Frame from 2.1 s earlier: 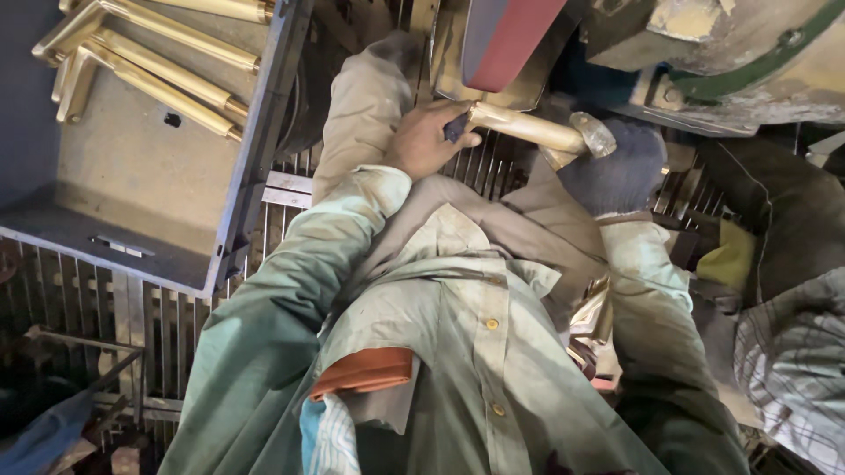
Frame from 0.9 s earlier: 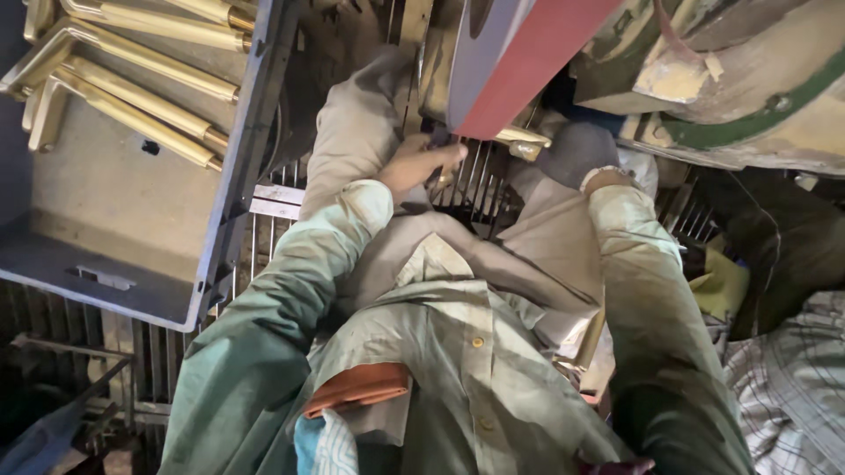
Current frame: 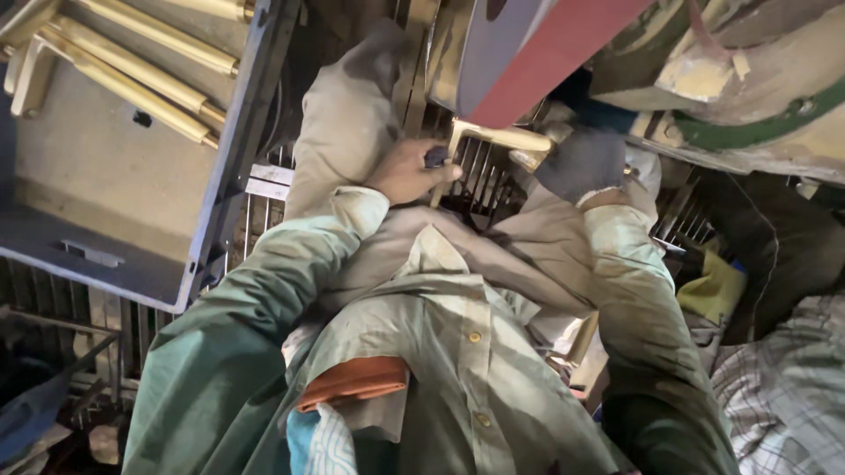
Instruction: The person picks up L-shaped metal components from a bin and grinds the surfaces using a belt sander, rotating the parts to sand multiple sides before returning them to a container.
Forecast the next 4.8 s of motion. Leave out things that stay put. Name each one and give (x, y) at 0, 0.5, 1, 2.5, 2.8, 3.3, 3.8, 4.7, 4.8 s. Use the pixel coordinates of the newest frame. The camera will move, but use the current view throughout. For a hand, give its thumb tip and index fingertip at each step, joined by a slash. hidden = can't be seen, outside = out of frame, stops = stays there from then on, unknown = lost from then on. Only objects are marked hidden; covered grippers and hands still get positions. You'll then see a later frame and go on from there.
brass L-shaped handle: (482, 133) (486, 127) (471, 131) (477, 135) (473, 130) (440, 123) (506, 202) stops
left hand: (457, 172)/(453, 156) (458, 177)/(460, 148) (448, 174)/(447, 156) (433, 162)/(436, 129) (428, 153)/(433, 119) (432, 135)/(435, 142) (494, 257)/(495, 236) (328, 165)/(320, 151) (343, 196)/(330, 167)
right hand: (526, 150)/(563, 147) (521, 154)/(556, 147) (508, 145)/(538, 131) (525, 152)/(539, 130) (515, 148)/(524, 124) (509, 133)/(510, 108) (527, 190)/(541, 155) (614, 254)/(573, 219) (629, 251)/(580, 217)

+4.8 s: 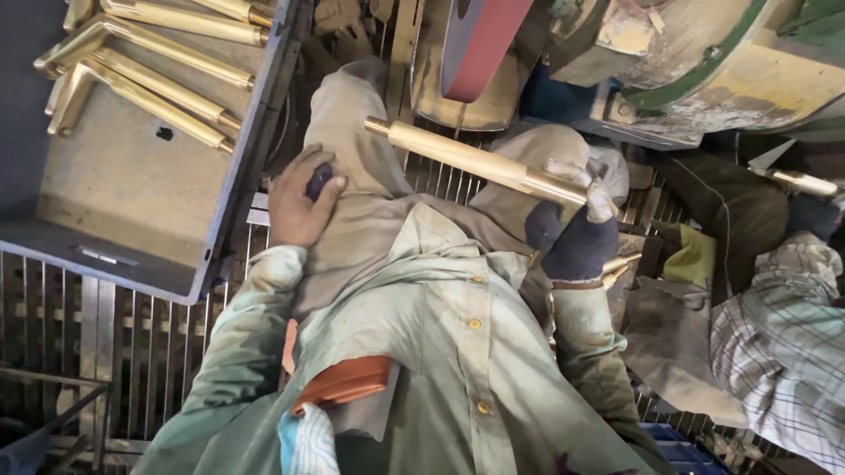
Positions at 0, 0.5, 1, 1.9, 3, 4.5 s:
brass L-shaped handle: (486, 164) (504, 169) (520, 165) (520, 139) (521, 137) (511, 131)
left hand: (341, 180)/(328, 156) (367, 116)/(379, 124) (423, 112)/(435, 125) (421, 96)/(430, 108) (419, 89)/(428, 107) (410, 94)/(421, 108)
right hand: (601, 187)/(555, 171) (632, 194)/(573, 175) (570, 203)/(581, 171) (572, 162)/(579, 143) (578, 172)/(581, 143) (565, 158)/(573, 130)

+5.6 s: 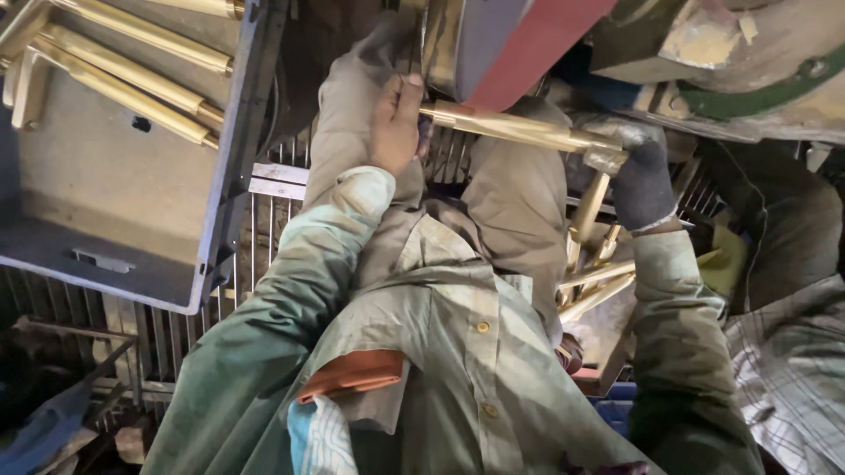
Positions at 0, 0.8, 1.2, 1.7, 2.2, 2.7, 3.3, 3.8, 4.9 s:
brass L-shaped handle: (531, 132) (530, 131) (518, 125) (526, 124) (509, 122) stops
left hand: (413, 77)/(422, 97) (403, 65)/(412, 82) (411, 68)/(416, 92) (405, 70)/(414, 90) (394, 64)/(404, 87) (396, 67)/(407, 90) (383, 61)/(396, 84) (387, 63)/(398, 88) (373, 65)/(385, 88)
right hand: (589, 158)/(587, 137) (584, 169)/(597, 136) (563, 157)/(571, 128) (596, 119)/(572, 132) (559, 143)/(574, 121) (565, 131)/(554, 131) (555, 139)/(562, 119) (570, 129)/(557, 121) (575, 118)/(561, 135)

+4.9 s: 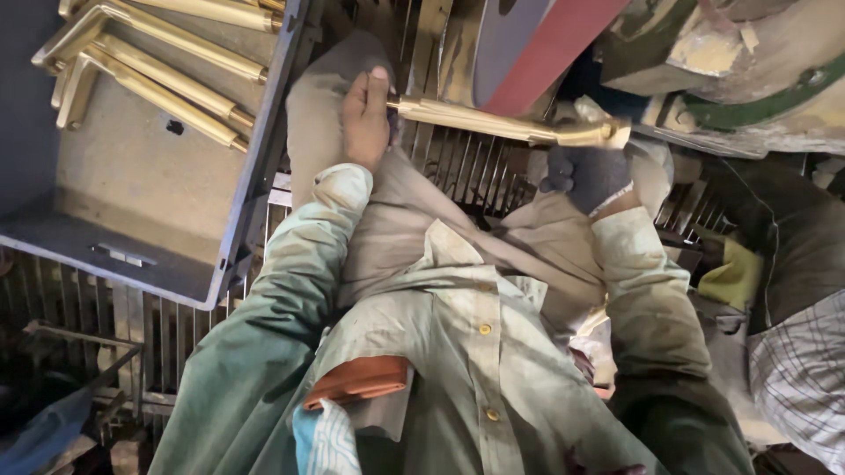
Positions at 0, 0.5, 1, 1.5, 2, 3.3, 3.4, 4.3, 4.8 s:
brass L-shaped handle: (512, 128) (483, 122) (489, 124) (476, 122) (486, 128) (491, 132) (494, 140) (495, 186) (490, 180)
left hand: (377, 74)/(389, 96) (355, 65)/(375, 87) (360, 69)/(376, 92) (346, 68)/(366, 88) (355, 70)/(372, 91) (358, 77)/(377, 92) (366, 78)/(385, 95) (431, 94)/(447, 121) (451, 106)/(469, 123)
right hand: (577, 125)/(563, 142) (531, 149)/(545, 121) (551, 119)/(537, 118) (523, 147)/(532, 123) (537, 128)/(527, 122) (560, 146)/(541, 135) (561, 172)/(542, 153) (480, 264)/(479, 264) (469, 239)/(469, 260)

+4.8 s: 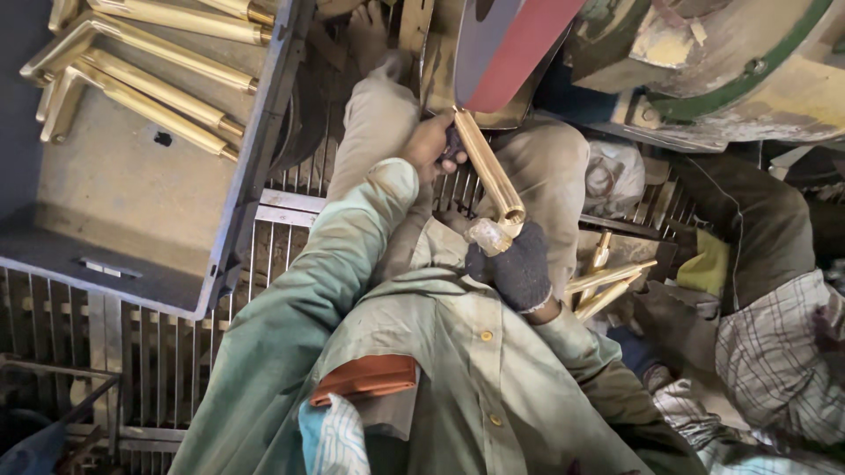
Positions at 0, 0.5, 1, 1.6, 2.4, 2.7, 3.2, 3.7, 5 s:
brass L-shaped handle: (492, 174) (493, 164) (484, 151) (483, 150) (484, 178) (485, 166) (472, 151) (481, 172) (485, 164)
right hand: (476, 227)/(474, 248) (469, 207)/(466, 224) (469, 172)/(459, 194) (461, 178)/(456, 192) (483, 232)/(518, 211) (493, 197)/(509, 174) (483, 167)/(505, 151) (482, 214)/(510, 203) (469, 190)/(503, 200)

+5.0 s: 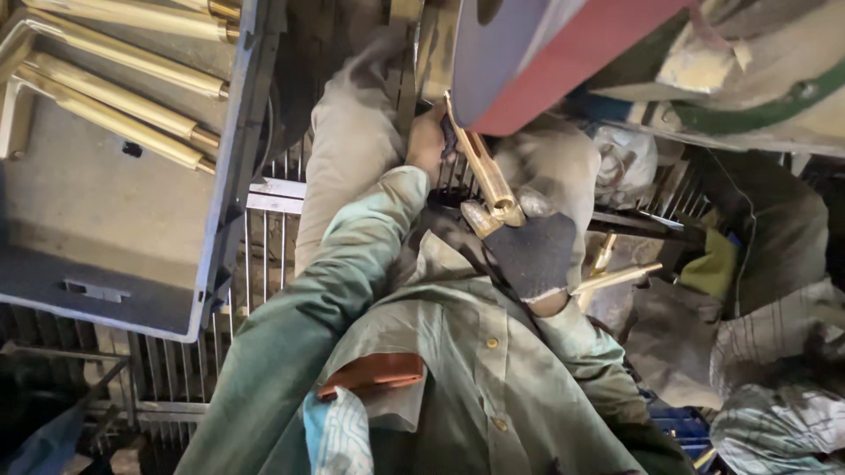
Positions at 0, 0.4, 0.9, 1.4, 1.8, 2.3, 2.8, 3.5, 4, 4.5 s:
brass L-shaped handle: (486, 172) (476, 158) (492, 180) (484, 171) (490, 181) (516, 168) (487, 184) (480, 179) stops
left hand: (442, 101)/(458, 120) (435, 92)/(453, 107) (446, 101)/(464, 119) (442, 107)/(457, 124) (450, 107)/(466, 121) (450, 105)/(467, 120) (455, 108)/(471, 109) (448, 105)/(468, 114) stops
right hand: (471, 210)/(507, 220) (456, 186)/(483, 196) (474, 232)/(498, 237) (462, 205)/(483, 220) (470, 235)/(488, 248) (547, 218)/(504, 218) (473, 235)/(429, 211) (459, 210)/(419, 194) (453, 216)/(420, 208) (443, 231)/(426, 218)

